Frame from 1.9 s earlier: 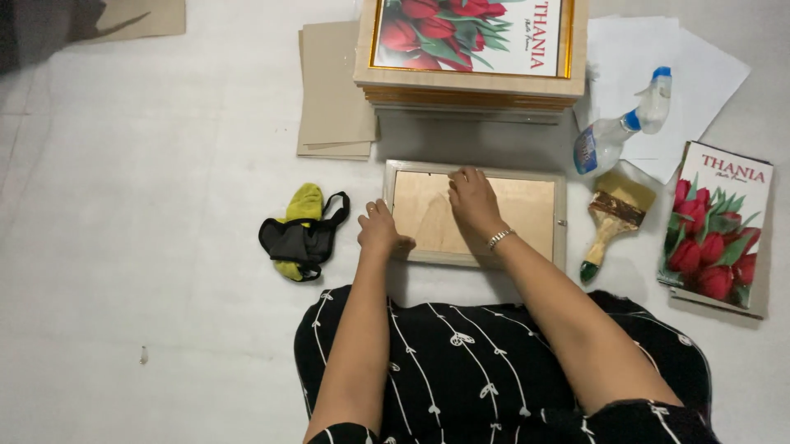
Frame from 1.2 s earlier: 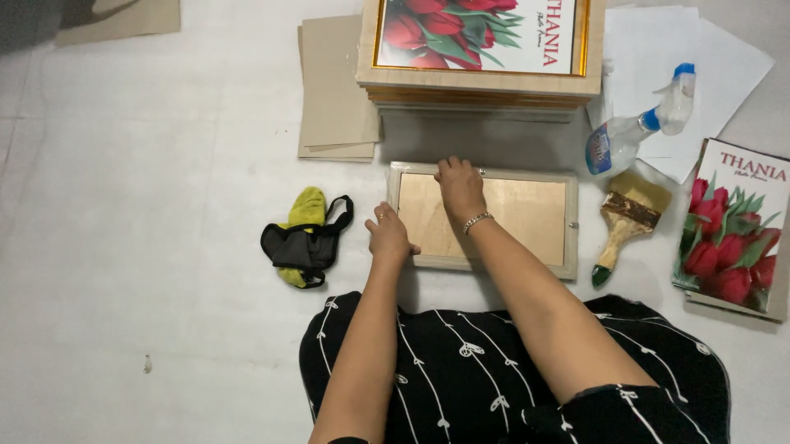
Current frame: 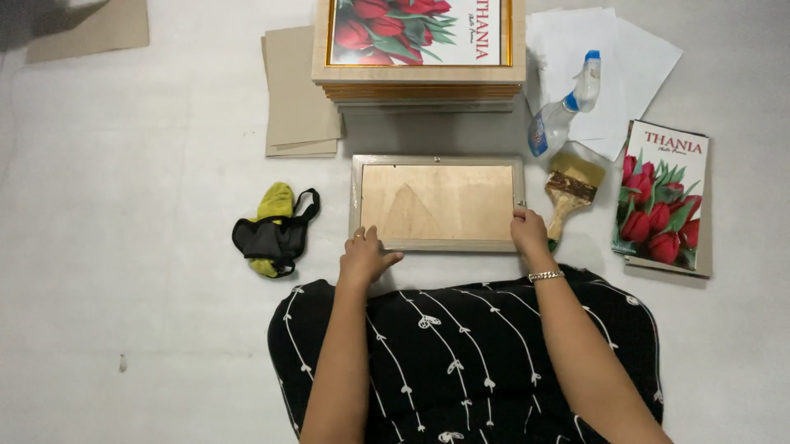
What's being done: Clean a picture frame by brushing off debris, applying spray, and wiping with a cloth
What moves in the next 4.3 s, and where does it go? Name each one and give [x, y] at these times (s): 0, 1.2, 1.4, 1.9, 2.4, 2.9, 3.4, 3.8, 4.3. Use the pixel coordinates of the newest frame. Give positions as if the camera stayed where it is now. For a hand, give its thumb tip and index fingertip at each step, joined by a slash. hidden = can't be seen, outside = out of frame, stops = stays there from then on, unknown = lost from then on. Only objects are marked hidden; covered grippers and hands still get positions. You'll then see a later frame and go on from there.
wooden backing board: [437, 202] [441, 205] [441, 205] [441, 204] [447, 199] [448, 186] [441, 107] [438, 118] [430, 117]
left hand: [400, 255]/[372, 230] [391, 238]/[354, 216] [393, 247]/[354, 215] [393, 253]/[354, 216] [399, 248]/[355, 216] [374, 209]/[360, 198] [378, 209]/[355, 201] [376, 213]/[354, 204] [375, 219]/[352, 195]
right hand: [515, 221]/[513, 214] [520, 219]/[519, 211] [519, 221]/[518, 213] [514, 213]/[515, 214] [519, 197]/[515, 203] [519, 204]/[525, 207] [503, 134]/[513, 130] [501, 139]/[520, 130] [496, 235]/[506, 217]

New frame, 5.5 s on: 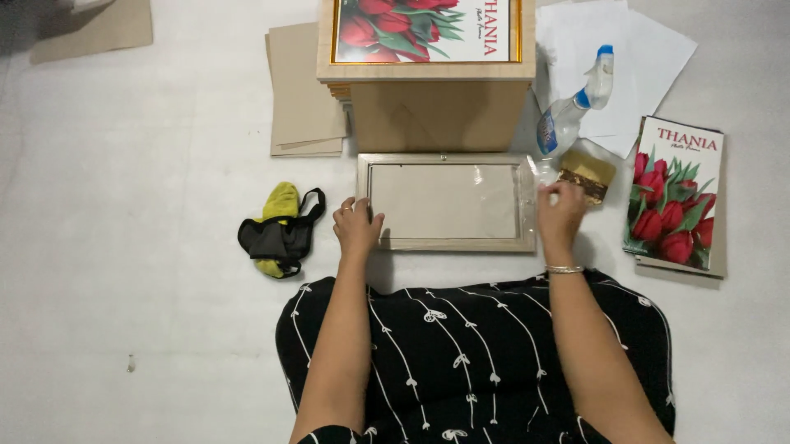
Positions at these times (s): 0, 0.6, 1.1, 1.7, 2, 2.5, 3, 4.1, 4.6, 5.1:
clear plastic film: [494, 201] [603, 197] [603, 211] [571, 199] stops
beige cardboard sheet: [442, 201] [442, 201] [442, 201] [441, 201] [440, 200] [468, 203] [329, 169] [295, 131] stops
clear spray bottle with blue nozzle: [571, 109] [571, 109] [571, 109] [571, 109] [571, 109] [571, 109] [571, 109] [571, 109] [571, 109] [557, 119]
left hand: [383, 218]/[367, 202] [382, 216]/[367, 204] [381, 217]/[367, 206] [381, 225]/[371, 209] [380, 226]/[371, 209] [384, 215]/[369, 205] [302, 214]/[314, 212] [299, 214]/[315, 213] [311, 209]/[309, 211] [324, 213]/[320, 212]
right hand: [539, 190]/[546, 196] [614, 210]/[618, 199] [554, 186]/[556, 187] [517, 207]/[512, 206] [508, 199]/[514, 199] [548, 212]/[548, 195] [406, 222]/[405, 208] [320, 197]/[322, 200] [531, 181]/[528, 181] [527, 144]/[551, 144]

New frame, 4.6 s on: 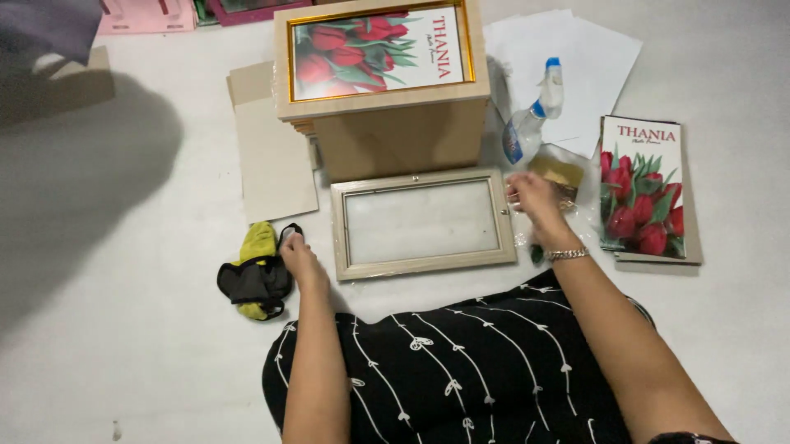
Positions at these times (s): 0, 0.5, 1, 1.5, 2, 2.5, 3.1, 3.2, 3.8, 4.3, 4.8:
stack of white printed paper sheets: [564, 78] [564, 78] [564, 78] [548, 65] [554, 58] [554, 64] [587, 124] [572, 154] [601, 161] [655, 179] [518, 204]
clear spray bottle with blue nozzle: [531, 120] [531, 116] [507, 105] stops
left hand: [296, 232]/[294, 235] [309, 235]/[306, 235] [312, 232]/[308, 233] [314, 233]/[311, 234] [316, 233]/[316, 234] [324, 235]/[323, 234] [339, 239]/[340, 238] [341, 238]/[342, 237] [345, 238]/[344, 238] [415, 231]/[418, 230] [452, 233]/[443, 212]
right hand: [512, 181]/[510, 181] [504, 144]/[528, 142] [503, 151]/[543, 105] [525, 145]/[536, 133] [544, 109]/[599, 89] [549, 121]/[568, 111] [641, 168]/[658, 133] [613, 193]/[623, 168] [630, 210]/[643, 199] [683, 258]/[696, 251] [587, 279]/[598, 250]

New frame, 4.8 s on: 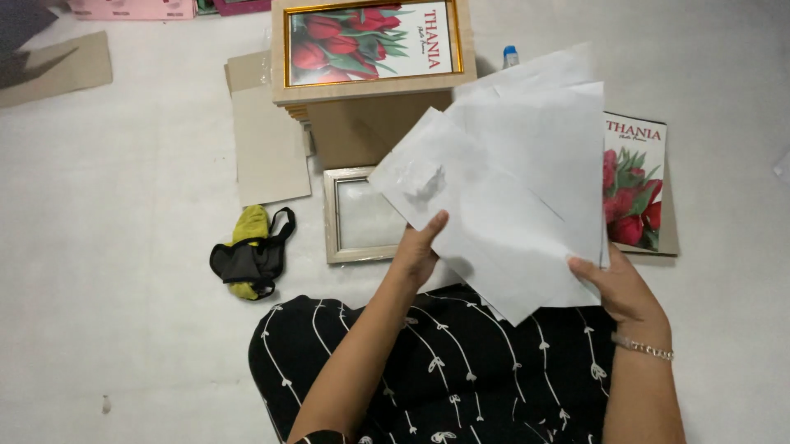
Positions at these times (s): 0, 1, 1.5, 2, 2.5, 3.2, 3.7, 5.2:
stack of white printed paper sheets: [506, 185] [480, 225] [481, 231] [467, 214] [446, 226] [571, 181] [627, 154] [591, 185]
small crumpled clear plastic scrap: [425, 185] [425, 185] [426, 223] [599, 231] [625, 239] hidden hidden hidden
left hand: [444, 218]/[436, 202] [443, 234]/[422, 224] [445, 242]/[436, 226] [426, 230]/[420, 220] [410, 219]/[401, 206] [426, 219]/[422, 210] [454, 235]/[443, 224] [337, 239]/[322, 220]
right hand: [571, 265]/[583, 241] [526, 242]/[544, 227] [437, 228]/[434, 218] [583, 215]/[610, 203] [478, 217]/[487, 182] [603, 169]/[604, 149] [659, 163]/[670, 133] [484, 222]/[497, 211]

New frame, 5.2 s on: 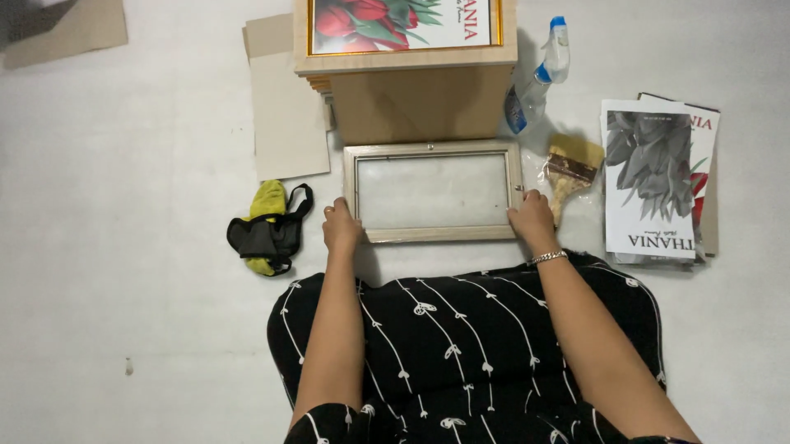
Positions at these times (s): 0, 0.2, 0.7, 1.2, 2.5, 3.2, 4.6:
wide wooden paintbrush: [569, 175] [569, 175] [569, 175] [569, 175] [584, 245] [675, 196] [447, 203]
left hand: [358, 223]/[343, 203] [351, 224]/[342, 203] [348, 229]/[342, 204] [352, 236]/[342, 208] [358, 219]/[340, 195] [354, 189]/[344, 181] [340, 196]/[337, 197]
right hand: [510, 212]/[524, 201] [510, 215]/[524, 202] [537, 223]/[569, 212] [551, 241]/[550, 242] [599, 207]/[605, 207] [678, 179]/[690, 187] [448, 204]/[443, 195]

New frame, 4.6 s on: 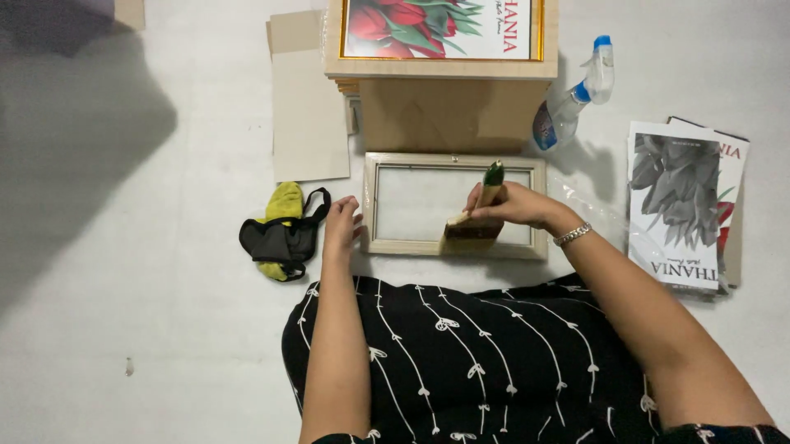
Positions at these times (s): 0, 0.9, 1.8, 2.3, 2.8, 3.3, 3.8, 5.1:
wide wooden paintbrush: [478, 220] [435, 198] [422, 167] [412, 146] [417, 142] [407, 153] [413, 178] [523, 178]
left hand: [355, 200]/[351, 199] [359, 202]/[356, 202] [369, 208]/[363, 214] [351, 200]/[353, 206] stops
right hand: [472, 217]/[467, 207] [429, 194]/[426, 181] [415, 175]/[417, 159] [407, 155]/[412, 147] [403, 123]/[417, 152] [399, 152]/[407, 145] [435, 193]/[417, 182] [538, 192]/[531, 173]

